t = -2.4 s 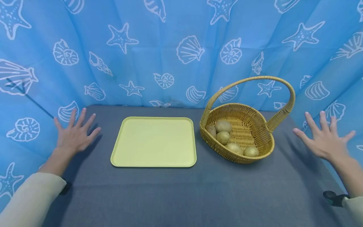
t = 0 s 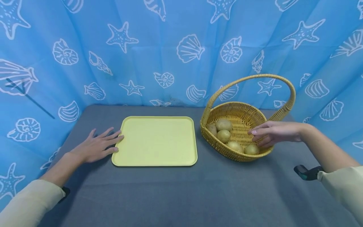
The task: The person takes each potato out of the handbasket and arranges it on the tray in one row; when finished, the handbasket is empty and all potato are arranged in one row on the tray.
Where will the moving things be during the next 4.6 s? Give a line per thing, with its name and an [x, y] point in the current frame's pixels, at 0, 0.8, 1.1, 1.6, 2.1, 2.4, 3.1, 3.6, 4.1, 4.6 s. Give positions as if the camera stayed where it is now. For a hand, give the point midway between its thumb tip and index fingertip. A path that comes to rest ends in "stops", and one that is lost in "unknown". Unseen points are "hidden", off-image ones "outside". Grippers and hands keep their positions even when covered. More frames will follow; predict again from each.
small oval potato: [252, 150] [252, 150] [251, 151] [249, 148] [238, 138] [219, 139] [163, 145] [142, 152] [126, 155] [121, 159]
right hand: [256, 133] [251, 148] [251, 150] [251, 145] [239, 136] [220, 137] [164, 144] [143, 152] [126, 156] [123, 157]

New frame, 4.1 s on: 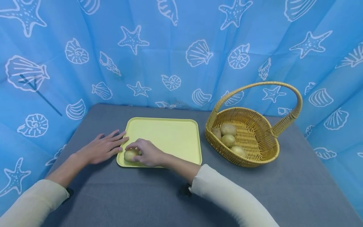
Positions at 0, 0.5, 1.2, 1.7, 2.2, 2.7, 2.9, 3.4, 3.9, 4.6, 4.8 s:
large pale potato: [238, 152] [238, 152] [238, 152] [238, 152] [238, 152] [238, 152] [238, 152] [241, 151] [238, 145] [194, 145] [179, 147]
right hand: [132, 156] [129, 157] [190, 149] [229, 142] [243, 148] [240, 152] [239, 151] [241, 149] [239, 140] [195, 141] [180, 144]

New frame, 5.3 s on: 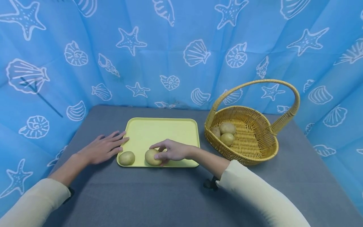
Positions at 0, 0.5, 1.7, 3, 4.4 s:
large pale potato: [154, 157] [147, 158] [145, 155] stops
right hand: [155, 153] [148, 154] [177, 154] [238, 134] [231, 134]

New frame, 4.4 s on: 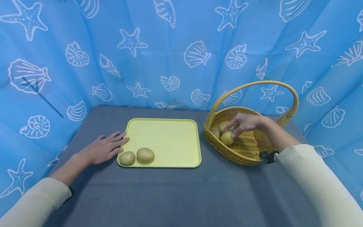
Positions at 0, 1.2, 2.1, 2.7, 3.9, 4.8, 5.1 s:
small round potato: [227, 138] [186, 152] [162, 158] stops
right hand: [231, 135] [191, 150] [166, 153] [166, 152] [227, 125] [233, 125] [233, 128]

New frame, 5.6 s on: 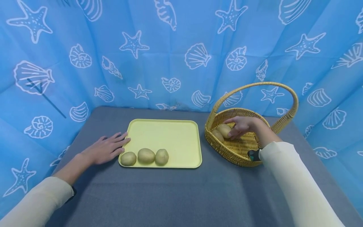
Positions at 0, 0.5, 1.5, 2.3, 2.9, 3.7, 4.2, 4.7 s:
large brownish potato: [225, 131] [228, 132] [205, 152] [179, 158] stops
right hand: [230, 129] [233, 131] [209, 151] [185, 157] [183, 157] [209, 140] [227, 132] [228, 131]

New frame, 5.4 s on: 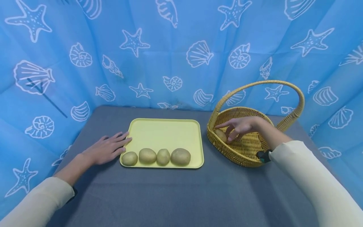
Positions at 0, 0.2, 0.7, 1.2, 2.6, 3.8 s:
darker brown potato: [221, 136] [220, 135] [221, 135] [228, 130] [197, 152] [197, 157]
right hand: [225, 134] [224, 135] [223, 134] [229, 129] [200, 151] [208, 144]

